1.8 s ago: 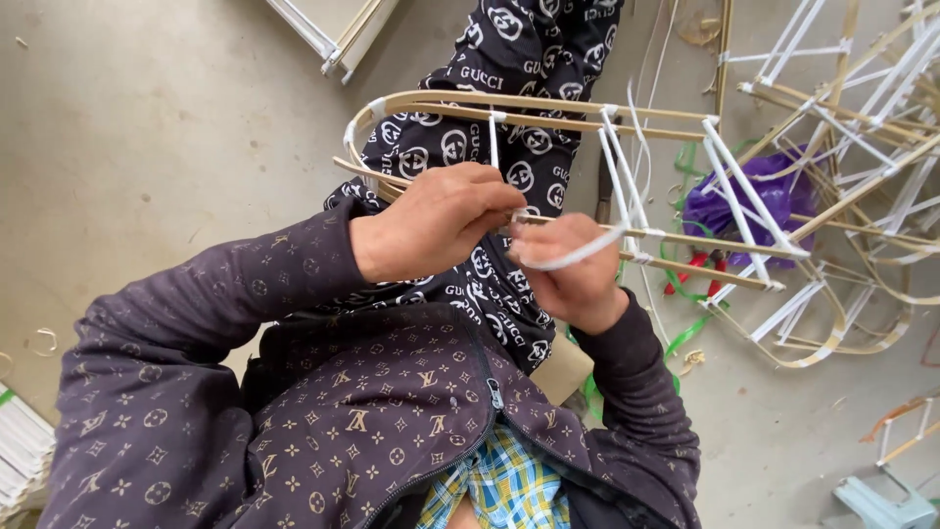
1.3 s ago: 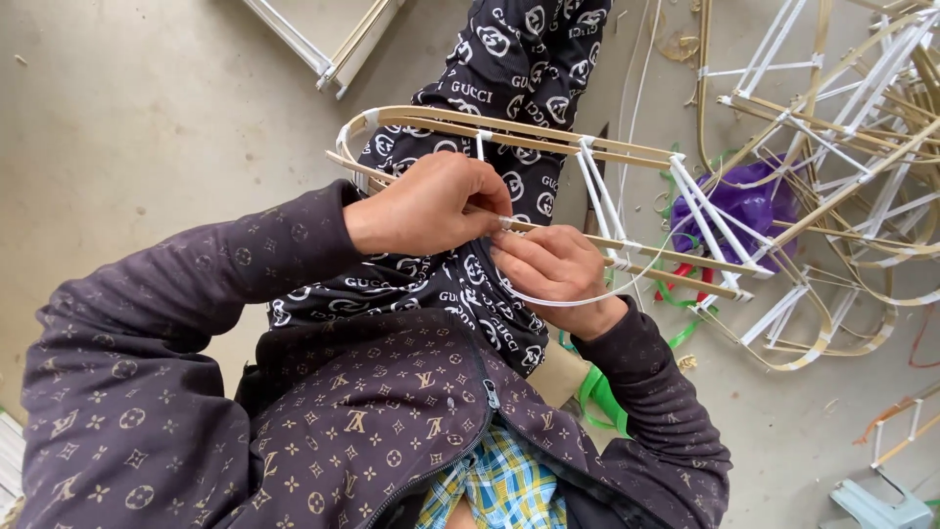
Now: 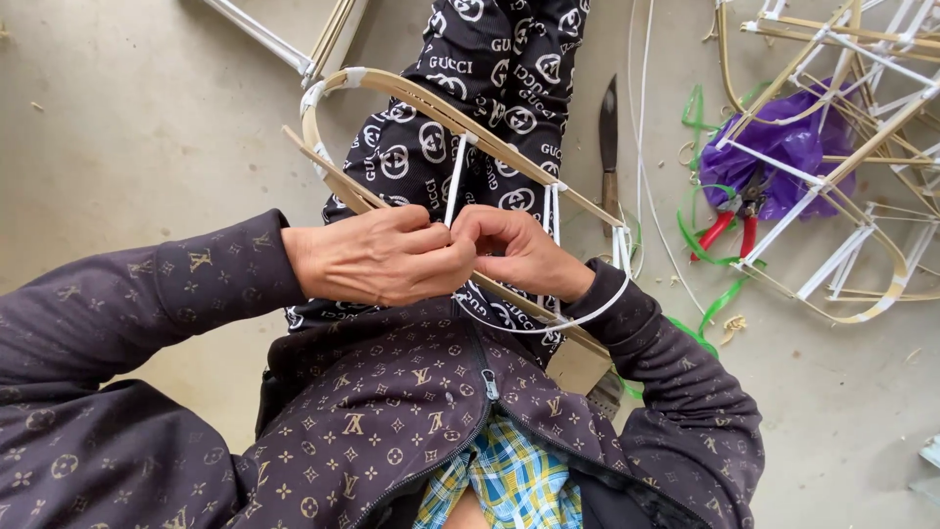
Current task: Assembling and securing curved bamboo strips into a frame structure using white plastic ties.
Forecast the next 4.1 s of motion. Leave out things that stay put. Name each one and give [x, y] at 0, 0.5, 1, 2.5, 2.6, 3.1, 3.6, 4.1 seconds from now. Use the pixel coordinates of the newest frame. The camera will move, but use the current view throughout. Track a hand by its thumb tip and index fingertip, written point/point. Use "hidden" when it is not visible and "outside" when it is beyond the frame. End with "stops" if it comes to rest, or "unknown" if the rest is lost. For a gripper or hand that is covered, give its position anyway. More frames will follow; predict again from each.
arched bamboo frame with white crossbars: [460, 176] [457, 164] [448, 162] [455, 138] [451, 140] [450, 145] [456, 136] [469, 141]
long white plastic tie: [566, 325] [580, 304] [577, 345] [579, 345] [586, 355] [598, 387] [572, 330] [551, 292]
left hand: [429, 273]/[462, 255] [415, 274]/[440, 252] [434, 266]/[445, 252] [417, 256]/[455, 225] [419, 253]/[453, 226] [436, 252]/[449, 236] [440, 227]/[438, 222] [433, 237]/[436, 223]
right hand: [464, 265]/[463, 257] [466, 234]/[467, 224] [474, 164]/[463, 166] [457, 269]/[463, 229] [454, 254]/[465, 224] [457, 235]/[467, 223] [462, 241]/[470, 213] [473, 217]/[463, 210]

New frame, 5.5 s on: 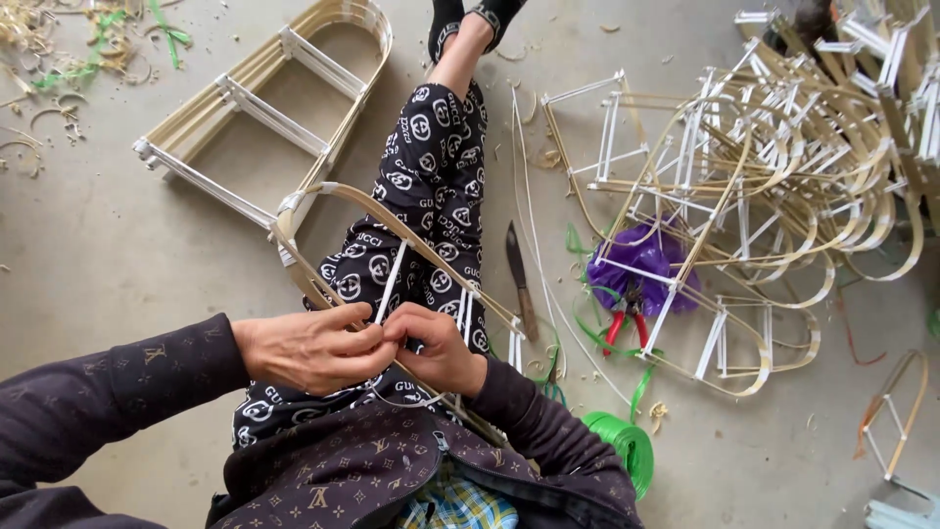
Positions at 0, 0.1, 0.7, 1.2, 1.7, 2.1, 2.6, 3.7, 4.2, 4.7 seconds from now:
arched bamboo frame with white crossbars: [394, 279] [397, 277] [443, 233] [395, 248] [402, 232] [405, 271] [411, 277] [412, 217] [457, 152] [494, 184]
long white plastic tie: [404, 404] [406, 405] [434, 351] [458, 257] [483, 208] [535, 180] [513, 255] [505, 288] [429, 172] [455, 180]
left hand: [350, 369]/[379, 352] [352, 363]/[381, 348] [374, 334]/[401, 321] [372, 309]/[405, 286] [380, 320]/[411, 293] [393, 349]/[413, 329] [387, 344]/[415, 323] [397, 278]/[397, 244] [408, 185]/[392, 153] [422, 180]/[419, 150]
right hand: [385, 348]/[386, 341] [387, 345]/[389, 337] [416, 313]/[417, 296] [483, 245]/[477, 231] [494, 176]/[499, 162] [552, 103]/[548, 103] [572, 240]/[560, 193] [419, 243]/[409, 256] [447, 171]/[437, 178] [474, 149]/[475, 127]

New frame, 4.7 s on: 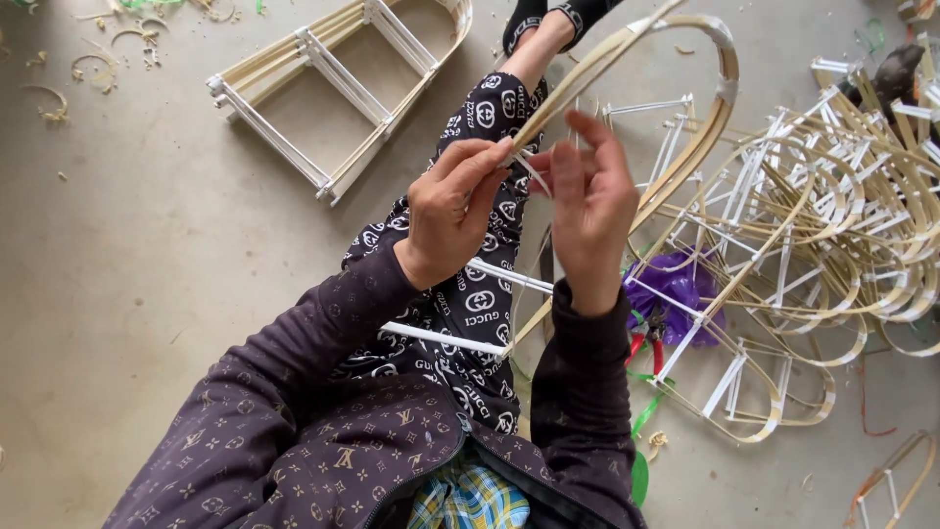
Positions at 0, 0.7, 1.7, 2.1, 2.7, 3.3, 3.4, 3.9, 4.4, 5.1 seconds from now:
arched bamboo frame with white crossbars: [573, 184] [587, 194] [589, 162] [592, 164] [598, 174] [571, 170] [564, 167] [535, 162] [525, 171] [530, 216]
long white plastic tie: [535, 173] [547, 203] [534, 198] [553, 161] [589, 180] [660, 104] [634, 90] [551, 106] [539, 142] [535, 215]
left hand: [502, 168]/[508, 138] [507, 179]/[514, 149] [513, 177]/[522, 151] [509, 181]/[507, 147] [518, 187]/[544, 153] [489, 168]/[503, 144] [476, 159]/[491, 140] [448, 159]/[470, 142] [445, 167]/[467, 148] [442, 228]/[461, 194]
right hand: [562, 146]/[563, 127] [575, 186]/[582, 176] [541, 205]/[553, 202] [544, 160]/[565, 165] [554, 158]/[582, 159] [779, 146]/[785, 138] [716, 185]/[726, 165] [591, 224]/[625, 186] [582, 226]/[602, 199] [583, 256]/[600, 232]

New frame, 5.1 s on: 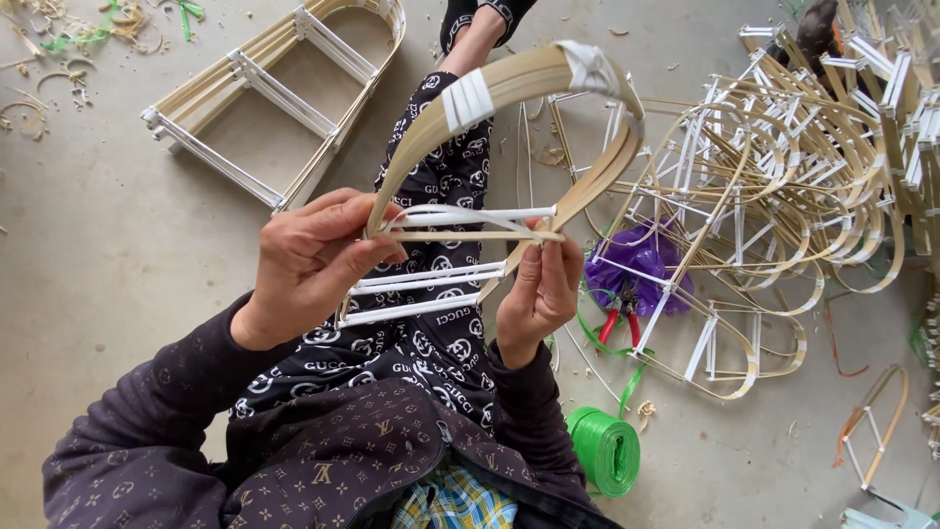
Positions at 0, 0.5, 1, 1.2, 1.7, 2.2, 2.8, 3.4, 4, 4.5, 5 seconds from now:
arched bamboo frame with white crossbars: [473, 217] [485, 237] [487, 290] [494, 269] [483, 253] [501, 212] [539, 223] [531, 210] [532, 202] [540, 205] [536, 215]
long white plastic tie: [477, 216] [482, 244] [500, 351] [503, 351] [485, 304] [549, 267] [516, 304] [518, 227] [517, 207] [496, 172] [492, 175]
left hand: [383, 242]/[397, 205] [385, 266]/[401, 231] [376, 336]/[385, 307] [380, 321]/[388, 296] [381, 295]/[390, 264] [419, 256]/[433, 218] [460, 270]/[479, 235] [462, 244]/[439, 207] [453, 239]/[446, 210] [463, 254]/[462, 213] [466, 254]/[459, 224]
right hand: [534, 249]/[546, 223] [548, 266]/[561, 244] [561, 273]/[570, 256] [564, 274]/[576, 257] [553, 278]/[570, 257] [620, 250]/[692, 232] [490, 272]/[497, 265] [480, 216]/[492, 209] [484, 197]/[486, 193] [478, 173]/[475, 181] [473, 173]/[477, 179]

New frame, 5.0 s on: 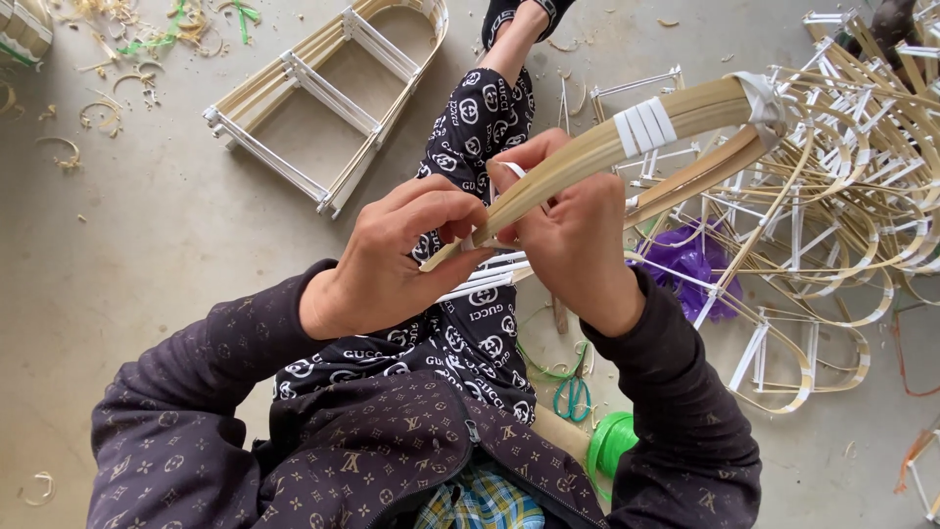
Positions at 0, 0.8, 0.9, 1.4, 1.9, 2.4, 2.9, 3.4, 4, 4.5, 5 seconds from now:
arched bamboo frame with white crossbars: [558, 209] [555, 186] [555, 181] [546, 177] [549, 160] [540, 148] [534, 161] [516, 160] [510, 174] [508, 179] [512, 188]
long white plastic tie: [514, 169] [564, 171] [562, 163] [542, 146] [535, 116] [547, 139] [507, 153] [541, 161] [537, 163] [459, 229] [452, 243]
left hand: [487, 249]/[480, 219] [475, 221]/[478, 178] [472, 216]/[473, 173] [468, 207]/[465, 172] [476, 194]/[474, 157] [479, 185]/[469, 151] [460, 191]/[454, 163] [433, 184]/[434, 160] [430, 202]/[421, 160] [435, 213]/[428, 192] [440, 234]/[435, 201]
right hand: [495, 167]/[499, 173] [542, 160]/[551, 159] [539, 156]/[547, 157] [524, 144]/[528, 145] [517, 114]/[518, 116] [520, 131]/[518, 135] [515, 170]/[529, 155] [465, 210]/[471, 170] [446, 200]/[448, 180] [442, 220]/[446, 214] [461, 242]/[457, 231]

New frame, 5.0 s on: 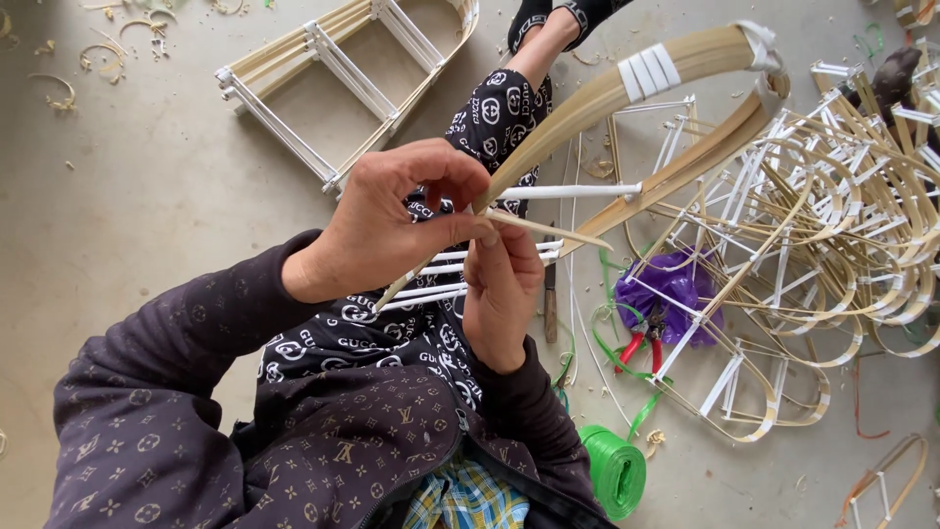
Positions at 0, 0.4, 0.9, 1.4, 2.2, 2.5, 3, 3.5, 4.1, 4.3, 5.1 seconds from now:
arched bamboo frame with white crossbars: [566, 193] [567, 196] [562, 191] [562, 187] [577, 194] [581, 196] [565, 185] [561, 172] [574, 189] stops
long white plastic tie: [482, 238] [480, 234] [482, 247] [510, 233] [521, 257] [542, 207] [531, 209] [488, 213] [519, 237] [521, 196] [548, 203]
left hand: [484, 228]/[485, 194] [470, 234]/[487, 202] [471, 231]/[477, 197] [473, 224]/[481, 187] [487, 229]/[496, 193] [492, 224]/[500, 193] [484, 213]/[490, 180] [476, 205]/[484, 166] [491, 223]/[497, 186] [488, 222]/[492, 188] [483, 226]/[487, 191]
right hand: [491, 238]/[489, 226] [492, 243]/[488, 223] [490, 261]/[487, 228] [529, 249]/[542, 244] [535, 273]/[543, 259] [538, 200]/[554, 200] [552, 205]/[560, 202] [489, 230]/[494, 208] [518, 243]/[529, 233] [523, 199]/[533, 194] [513, 189]/[529, 190]

